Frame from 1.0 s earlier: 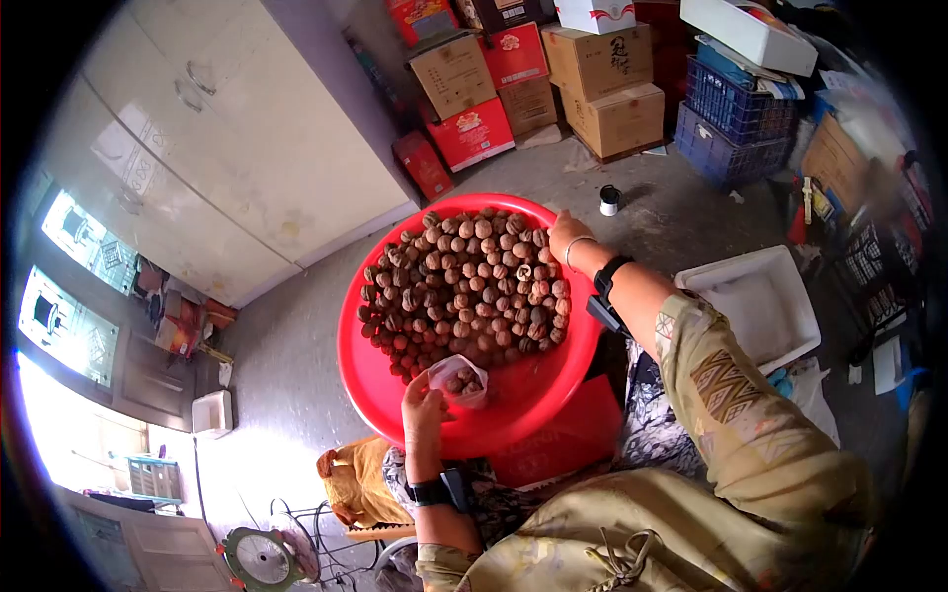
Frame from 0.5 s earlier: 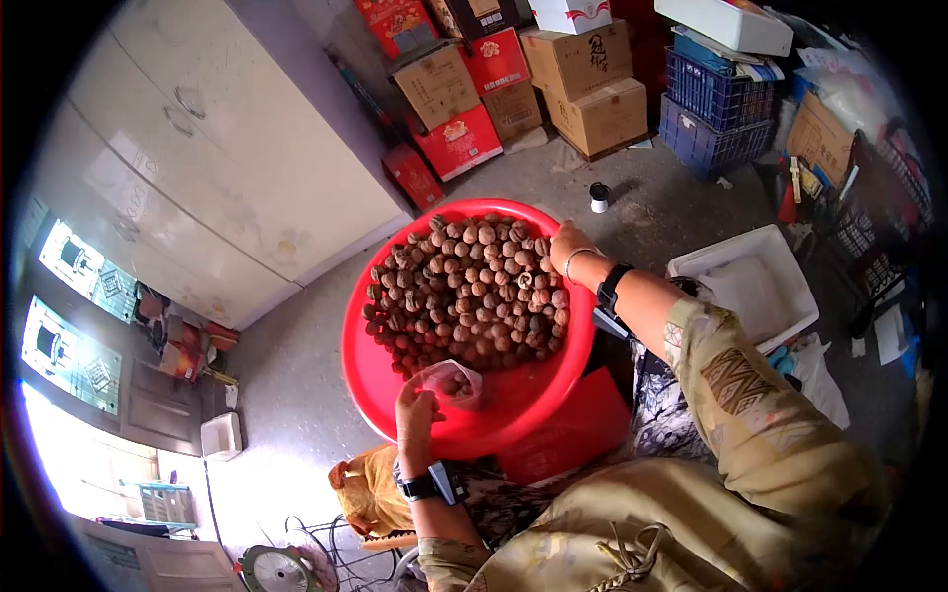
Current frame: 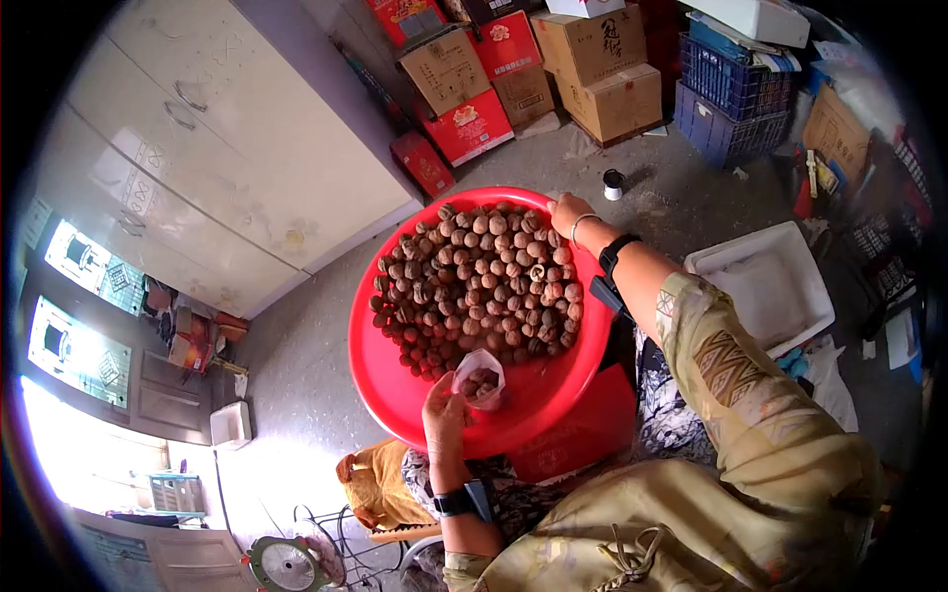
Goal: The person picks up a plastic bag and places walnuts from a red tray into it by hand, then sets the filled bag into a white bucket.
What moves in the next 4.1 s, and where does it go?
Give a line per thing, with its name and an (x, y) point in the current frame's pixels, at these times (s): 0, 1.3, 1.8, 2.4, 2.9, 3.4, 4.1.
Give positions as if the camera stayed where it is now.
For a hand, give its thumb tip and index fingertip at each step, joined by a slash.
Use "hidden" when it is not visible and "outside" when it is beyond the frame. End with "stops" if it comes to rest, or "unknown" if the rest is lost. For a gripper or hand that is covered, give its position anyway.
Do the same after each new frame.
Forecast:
small clear plastic bag: (480, 382) (460, 383) (463, 381) (478, 381) (480, 376) (479, 381) (468, 386)
cracked walnut: (538, 272) (538, 272) (538, 272) hidden hidden (464, 347) hidden
left hand: (458, 390)/(452, 369) (437, 387)/(433, 367) (441, 391)/(435, 370) (455, 375)/(453, 369) (454, 377)/(454, 372) (450, 374)/(452, 368) (436, 381)/(424, 373)
right hand: (545, 198)/(562, 200) (560, 213)/(574, 213) (545, 216)/(546, 204) (560, 315)/(558, 301) (557, 314)/(554, 299) (470, 345)/(467, 329) (489, 369)/(483, 368)

